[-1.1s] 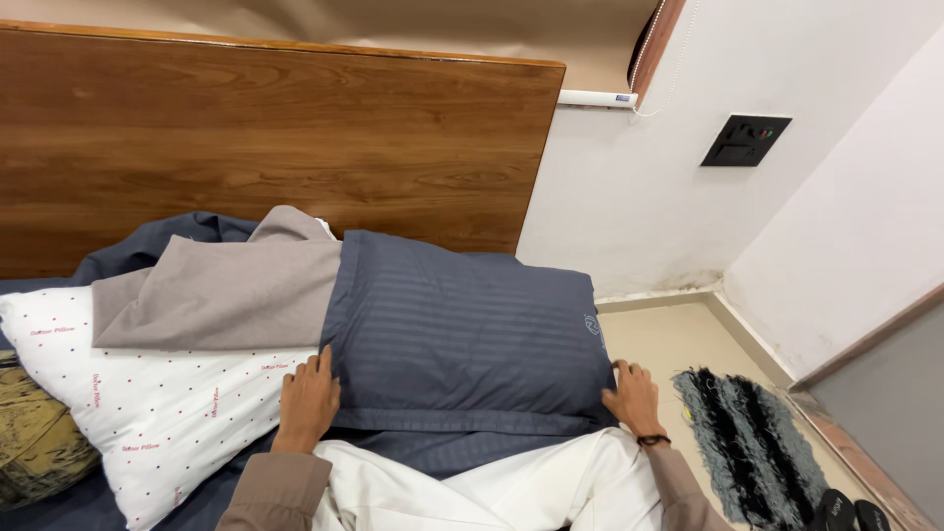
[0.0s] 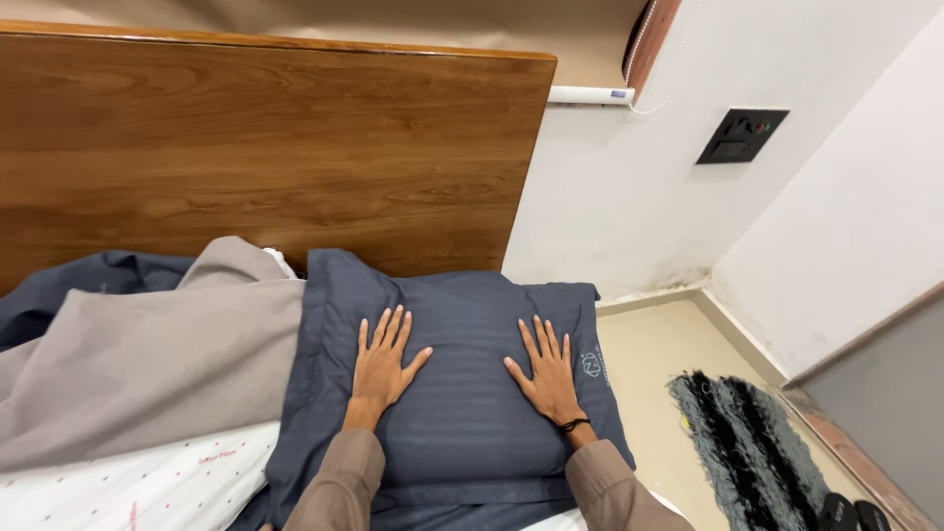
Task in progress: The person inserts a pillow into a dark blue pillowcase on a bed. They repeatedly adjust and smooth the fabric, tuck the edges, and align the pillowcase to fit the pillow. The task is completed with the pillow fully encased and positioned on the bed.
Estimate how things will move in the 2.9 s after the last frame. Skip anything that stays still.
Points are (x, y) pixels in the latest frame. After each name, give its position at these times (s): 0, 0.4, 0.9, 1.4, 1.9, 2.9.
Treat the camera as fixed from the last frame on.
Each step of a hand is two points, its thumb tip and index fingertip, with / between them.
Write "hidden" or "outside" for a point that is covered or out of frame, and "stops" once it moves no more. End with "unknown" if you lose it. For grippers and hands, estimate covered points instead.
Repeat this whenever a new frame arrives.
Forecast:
left hand: (427, 351)/(406, 312) (341, 369)/(321, 334) (340, 377)/(320, 343) (426, 378)/(416, 333) (438, 383)/(427, 341) (392, 397)/(379, 351)
right hand: (506, 362)/(522, 323) (518, 384)/(527, 338) (519, 386)/(530, 338) (488, 396)/(499, 342) (472, 398)/(479, 349) (524, 378)/(536, 333)

